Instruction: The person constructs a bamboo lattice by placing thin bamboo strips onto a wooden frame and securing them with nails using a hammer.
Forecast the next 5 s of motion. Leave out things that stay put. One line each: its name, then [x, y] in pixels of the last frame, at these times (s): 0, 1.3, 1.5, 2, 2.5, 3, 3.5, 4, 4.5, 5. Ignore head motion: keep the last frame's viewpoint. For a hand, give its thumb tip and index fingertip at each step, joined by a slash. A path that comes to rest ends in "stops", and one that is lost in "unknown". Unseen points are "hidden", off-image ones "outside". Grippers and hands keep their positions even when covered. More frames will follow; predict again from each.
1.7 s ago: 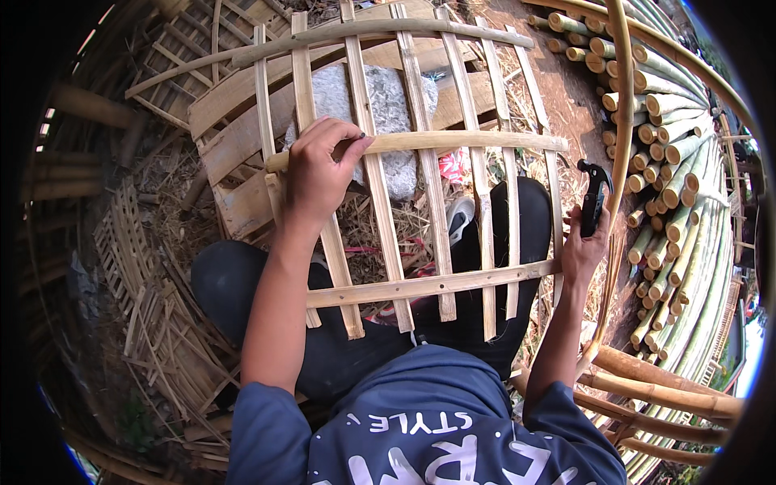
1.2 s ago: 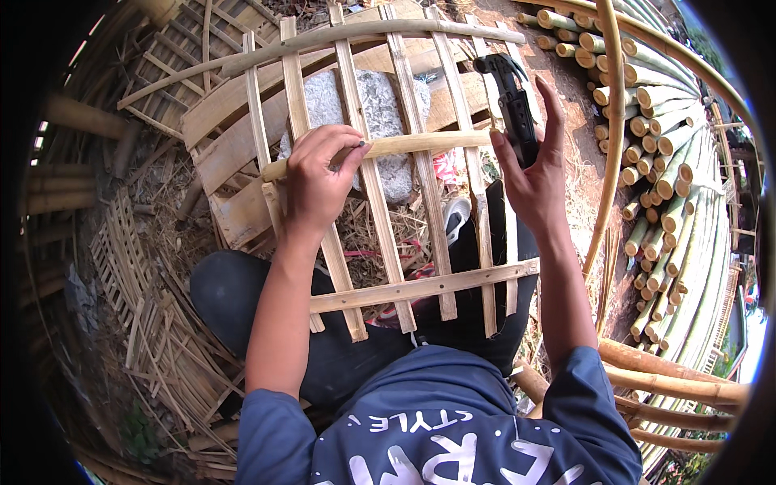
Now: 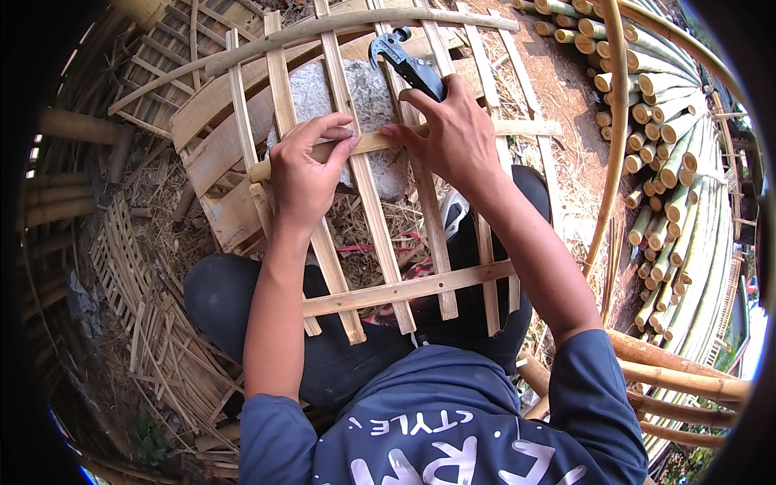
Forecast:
black claw hammer: [410, 67] [417, 75] [414, 74] [401, 75] [397, 77] [374, 131] [352, 169] [346, 171] [361, 171] [399, 156]
small metal nail: [353, 133] [359, 138] [359, 138] [353, 140] [354, 141] [348, 144] stops
left hand: [353, 139]/[346, 126] [366, 143]/[357, 140] [362, 145]/[354, 143] [347, 149]/[341, 144] [343, 148]/[338, 145] [322, 155]/[315, 155] [312, 163]/[306, 162] stops
right hand: [387, 132]/[407, 95] [395, 134]/[413, 100] [392, 134]/[410, 101] [381, 137]/[400, 105] [395, 120]/[390, 95] [394, 175]/[384, 119] [382, 206]/[357, 154] [375, 207]/[360, 158] [378, 207]/[369, 159] [404, 201]/[416, 158]

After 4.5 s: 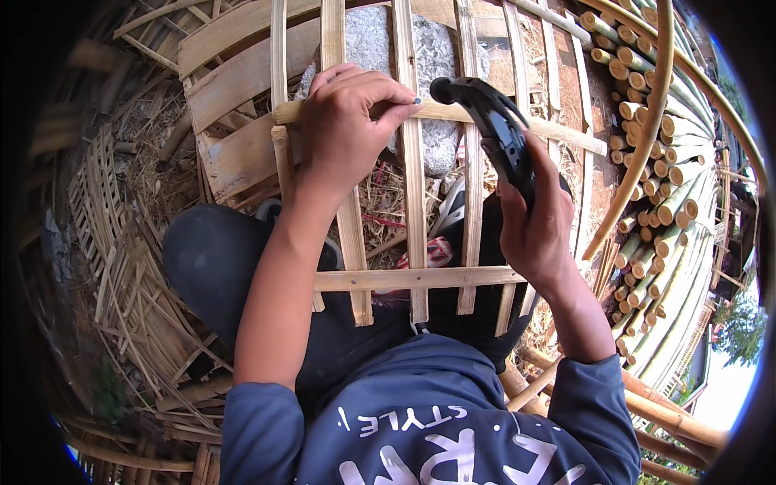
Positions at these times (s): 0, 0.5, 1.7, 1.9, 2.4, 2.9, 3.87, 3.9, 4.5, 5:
black claw hammer: [500, 131] [556, 134] [569, 151] [572, 159] [515, 131] [483, 106] [433, 106] [437, 107] [442, 110] [463, 121]
left hand: [419, 100]/[412, 98] [436, 101]/[416, 98] [445, 111]/[447, 68] [416, 51]/[397, 19] [358, 38]/outside [339, 50]/[312, 8] [326, 62]/[296, 20] [327, 64]/[297, 22] [329, 62]/[300, 16] [333, 62]/[307, 21]
right hand: [504, 183]/[522, 122] [549, 188]/[570, 143] [568, 203]/[587, 150] [570, 211]/[589, 153] [525, 182]/[542, 113] [494, 156]/[495, 87] [454, 145]/[449, 90] [456, 147]/[455, 91] [470, 148]/[474, 95] [469, 156]/[470, 106]

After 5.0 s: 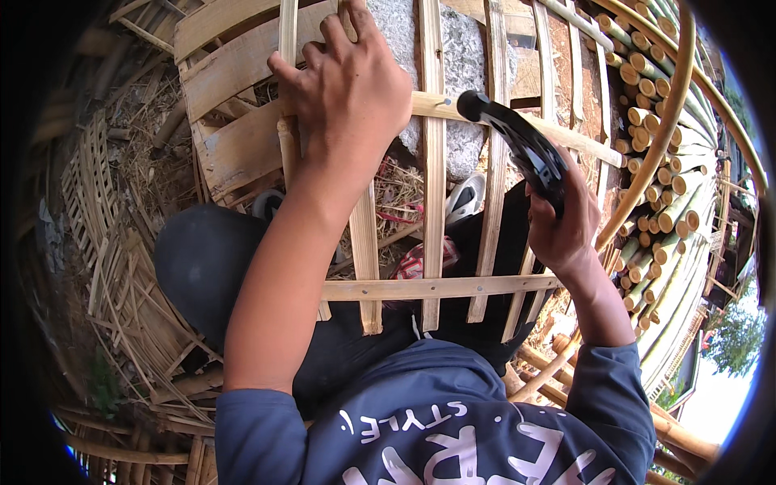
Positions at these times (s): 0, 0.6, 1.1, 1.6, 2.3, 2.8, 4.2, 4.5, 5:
black claw hammer: [525, 143] [544, 137] [646, 194] [563, 147] [514, 127] [561, 154] [600, 199] [511, 143] [637, 176]
right hand: [523, 182]/[538, 129] [528, 169]/[540, 122] [572, 210]/[604, 157] [534, 183]/[558, 134] [528, 180]/[553, 130] [531, 177]/[549, 129] [537, 180]/[556, 130] [535, 183]/[549, 135] [597, 235]/[604, 167]

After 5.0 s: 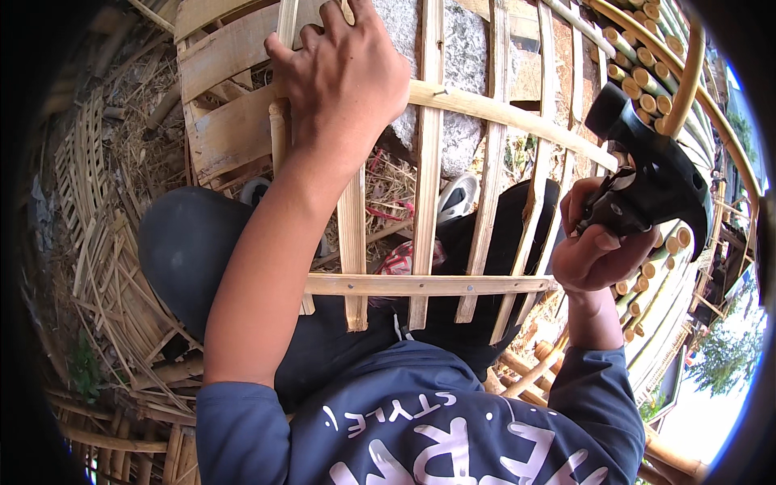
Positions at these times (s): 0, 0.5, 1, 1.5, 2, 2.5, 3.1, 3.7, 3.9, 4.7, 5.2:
black claw hammer: [643, 182] [578, 134] [646, 171] [592, 146] [534, 122] [566, 148] [514, 130] [642, 230] [623, 192] [515, 126] [513, 132]
right hand: [599, 242]/[606, 173] [559, 194]/[587, 143] [598, 214]/[623, 159] [567, 204]/[615, 162] [528, 173]/[554, 123] [530, 188]/[563, 138] [544, 206]/[565, 150] [540, 199]/[570, 152] [533, 191]/[565, 140] [538, 178]/[565, 128] [534, 184]/[559, 136]

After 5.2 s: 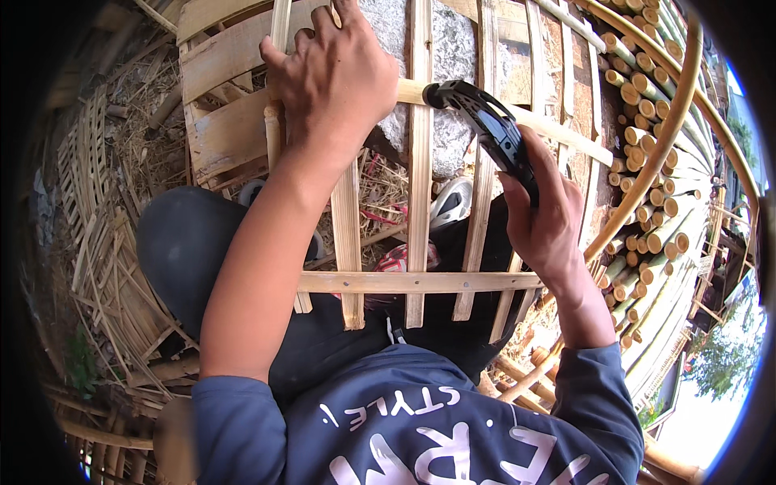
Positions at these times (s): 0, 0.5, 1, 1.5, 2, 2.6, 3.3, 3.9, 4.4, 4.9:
black claw hammer: [493, 129] [583, 151] [620, 198] [482, 123] [521, 147] [471, 116] [518, 117] [538, 144] [626, 359] [615, 416]
left hand: [360, 44]/outside [361, 36]/outside [358, 38]/outside [351, 48]/outside [346, 50]/outside [362, 55]/outside [353, 49]/outside [364, 18]/outside [471, 15]/outside [664, 91]/[670, 33]
right hand: [515, 180]/[539, 131] [515, 172]/[537, 123] [526, 186]/[543, 138] [503, 172]/[517, 138] [517, 184]/[533, 136] [505, 160]/[518, 115] [518, 168]/[530, 126] [543, 186]/[556, 148] [624, 382]/[619, 350] [615, 449]/[604, 404]

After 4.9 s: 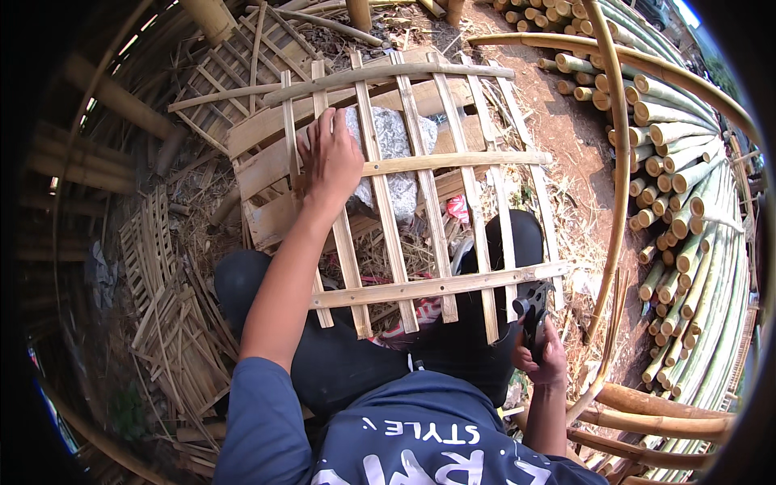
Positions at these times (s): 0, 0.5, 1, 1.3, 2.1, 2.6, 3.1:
black claw hammer: [533, 315] [518, 361] [486, 347] [467, 349] [472, 350] [471, 345] [473, 343]
left hand: [342, 133]/[340, 114] [225, 166]/[218, 175] [223, 193]/[213, 210] [213, 207]/[204, 221] [216, 221]/[211, 235] [224, 224]/[216, 232] [252, 223]/[238, 233]
right hand: [550, 348]/[525, 313] [536, 372]/[504, 374] [486, 367]/[474, 364] [470, 367]/[456, 366] [484, 371]/[466, 373] [475, 363]/[459, 363] [484, 366]/[453, 363]

